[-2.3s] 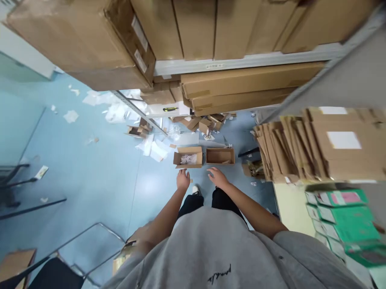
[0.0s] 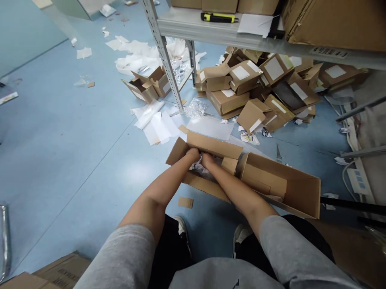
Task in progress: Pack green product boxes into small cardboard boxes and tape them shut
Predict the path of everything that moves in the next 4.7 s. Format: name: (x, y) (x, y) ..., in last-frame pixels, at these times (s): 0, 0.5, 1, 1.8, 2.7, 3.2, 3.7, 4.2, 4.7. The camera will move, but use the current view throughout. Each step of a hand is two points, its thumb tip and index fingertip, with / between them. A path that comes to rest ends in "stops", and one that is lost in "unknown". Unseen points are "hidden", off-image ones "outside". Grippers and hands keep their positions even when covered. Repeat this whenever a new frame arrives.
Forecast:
crumpled white packing paper: (199, 165) (204, 155) (210, 141) hidden hidden hidden hidden hidden hidden
right hand: (202, 163)/(200, 157) (206, 159)/(207, 153) (213, 146)/(213, 140) unknown

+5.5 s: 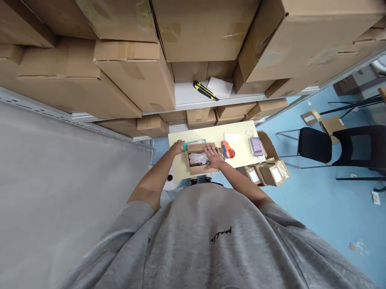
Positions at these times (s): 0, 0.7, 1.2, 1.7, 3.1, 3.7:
green product box with pink label: (194, 144) (186, 137) (207, 157) (207, 158) (208, 161) (211, 177)
small cardboard box with white label: (201, 159) (203, 158) (205, 160) (204, 158) (206, 161) (211, 175)
left hand: (183, 151)/(185, 142) (179, 148)/(177, 140) (193, 165)/(195, 153) (195, 164)/(196, 153) (184, 170)/(180, 163) (190, 260)/(183, 257)
right hand: (206, 170)/(204, 148) (210, 163)/(209, 147) (213, 159)/(214, 146) (216, 163)/(212, 153) (195, 168)/(191, 165) (190, 240)/(186, 243)

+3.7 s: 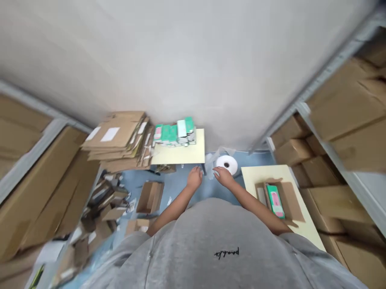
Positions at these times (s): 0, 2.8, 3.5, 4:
crumpled white packing sheet: hidden (144, 238) (138, 239) (136, 243)
left hand: (201, 172)/(201, 168) (143, 238)/(141, 240) (138, 239)/(136, 241) (129, 249)/(127, 250)
right hand: (214, 174)/(211, 171) (140, 238)/(140, 238) (136, 239)/(134, 243) (136, 242)/(132, 245)

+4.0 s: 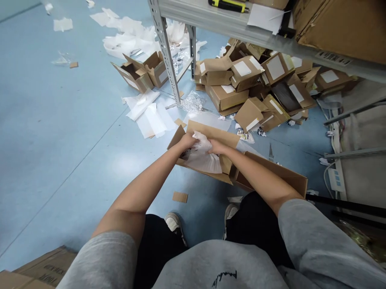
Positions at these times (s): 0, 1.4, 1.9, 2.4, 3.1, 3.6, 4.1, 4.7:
crumpled white packing sheet: (202, 153) (202, 96) hidden hidden hidden hidden hidden hidden
right hand: (204, 154)/(202, 145) (224, 109)/(213, 100) unknown

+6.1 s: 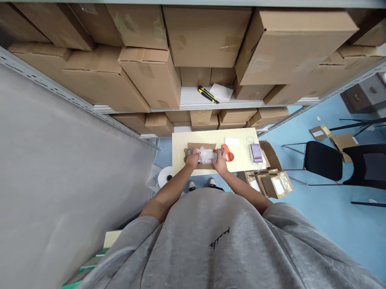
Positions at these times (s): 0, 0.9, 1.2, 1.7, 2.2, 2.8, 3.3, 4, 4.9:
orange and blue tape dispenser: (227, 153) (227, 153) (227, 153) (227, 153) (227, 153) (227, 153) (220, 155) (208, 158) (208, 153)
left hand: (198, 158)/(199, 155) (190, 155)/(187, 147) (202, 165)/(199, 154) (200, 158)/(196, 147) (198, 158)/(200, 152) (201, 163)/(202, 156) (201, 163)/(202, 158) (193, 149)/(198, 155) unknown
right hand: (213, 159)/(217, 148) (206, 162)/(204, 156) (206, 159)/(204, 156) (211, 160)/(207, 156) (211, 159)/(208, 150) (218, 158)/(219, 153) unknown

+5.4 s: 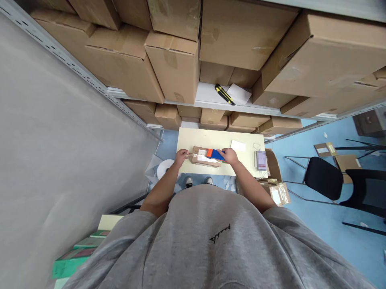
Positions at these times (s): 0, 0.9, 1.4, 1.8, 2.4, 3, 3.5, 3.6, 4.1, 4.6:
orange and blue tape dispenser: (216, 155) (216, 154) (228, 157) (238, 161) (237, 158) (232, 156) (238, 155) (240, 149) (232, 151) (229, 153)
left hand: (190, 150)/(188, 153) (205, 164)/(203, 147) (203, 164)/(204, 148) (203, 164)/(204, 148) (219, 165)/(222, 150) (219, 165)/(223, 151) (219, 166)/(222, 151) (221, 164)/(222, 150) (219, 143)/(219, 151) (201, 149)/(198, 151)
right hand: (217, 150)/(222, 157) (217, 149)/(222, 155) (229, 152)/(234, 159) (239, 154)/(241, 162) (237, 159)/(236, 153) (234, 160)/(228, 153) (237, 156)/(238, 152) (237, 154)/(239, 148) (229, 158)/(229, 146) (228, 160)/(228, 148)

